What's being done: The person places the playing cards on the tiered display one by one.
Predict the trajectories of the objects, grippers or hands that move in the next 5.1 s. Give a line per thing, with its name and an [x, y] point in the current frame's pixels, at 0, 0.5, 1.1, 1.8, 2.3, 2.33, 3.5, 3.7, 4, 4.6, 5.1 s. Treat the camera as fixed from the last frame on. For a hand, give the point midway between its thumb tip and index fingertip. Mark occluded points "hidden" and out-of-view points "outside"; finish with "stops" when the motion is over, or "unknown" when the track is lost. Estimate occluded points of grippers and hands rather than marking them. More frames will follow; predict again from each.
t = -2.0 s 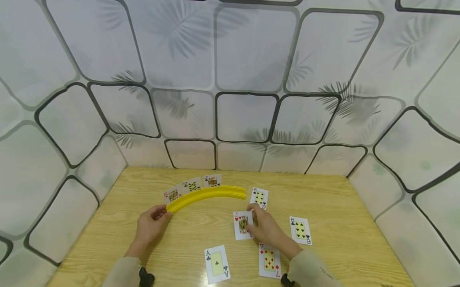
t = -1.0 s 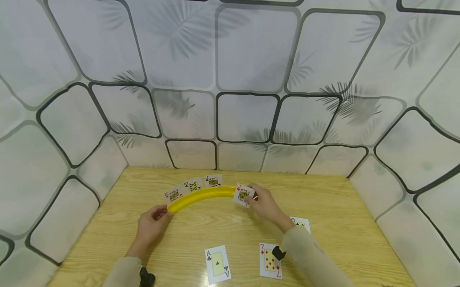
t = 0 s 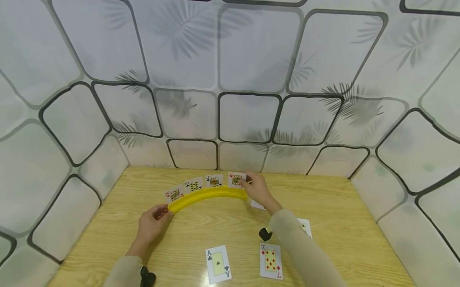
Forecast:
right hand: [238, 178] [238, 176] [238, 177] [238, 177] [238, 177] [238, 177] [242, 182] [243, 188] [234, 203] [219, 236] [218, 250]

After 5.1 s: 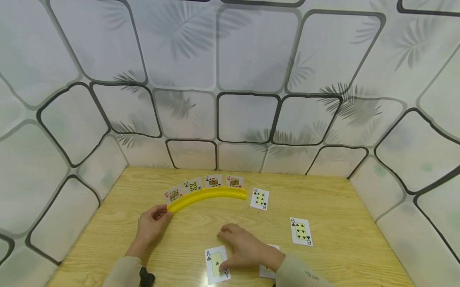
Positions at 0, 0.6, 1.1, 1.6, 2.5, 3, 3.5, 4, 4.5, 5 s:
ace of clubs playing card: [217, 265] [217, 264] [216, 257] [216, 257] [213, 251] [208, 233] [202, 222] [194, 215] [188, 208] [185, 203]
right hand: [218, 251] [220, 255] [221, 253] [220, 253] [216, 239] [211, 222] [206, 213] [198, 207] [192, 200] [190, 195]

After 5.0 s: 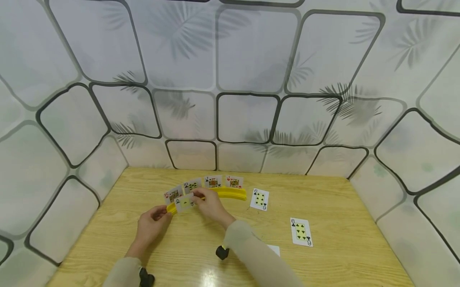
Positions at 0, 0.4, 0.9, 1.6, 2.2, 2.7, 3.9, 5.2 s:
right hand: [190, 195] [188, 194] [185, 194] [182, 196] [183, 196] [186, 196] [234, 217] [269, 253]

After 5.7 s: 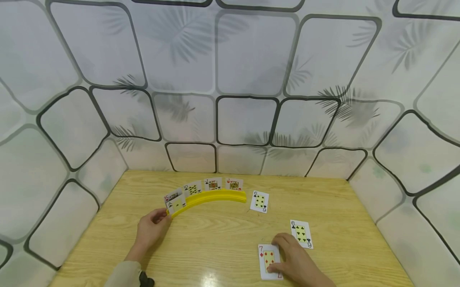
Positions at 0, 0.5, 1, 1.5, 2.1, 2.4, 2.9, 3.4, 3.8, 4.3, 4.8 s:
seven of diamonds playing card: [270, 261] [264, 261] [251, 248] [239, 228] [218, 212] [208, 204] [200, 199] [196, 197] stops
right hand: [267, 256] [261, 245] [253, 236] [242, 219] [222, 204] [214, 196] [205, 193] [200, 191] stops

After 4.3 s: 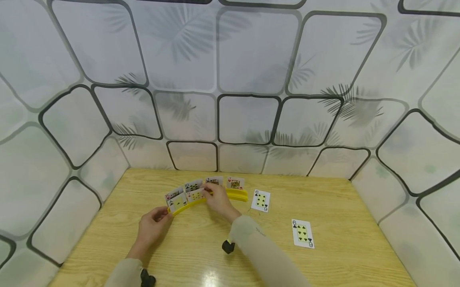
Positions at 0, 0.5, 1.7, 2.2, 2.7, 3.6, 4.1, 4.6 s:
right hand: [200, 190] [200, 190] [223, 196] [247, 194] [262, 194] [265, 198] stops

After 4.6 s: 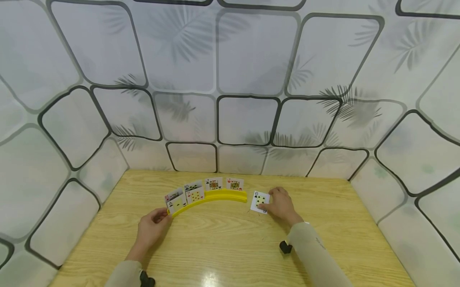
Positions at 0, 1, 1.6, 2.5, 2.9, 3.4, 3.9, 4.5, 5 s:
six of clubs playing card: [260, 202] [258, 199] [246, 201] [223, 195] [217, 192] stops
right hand: [264, 200] [266, 191] [252, 192] [228, 187] [221, 186] stops

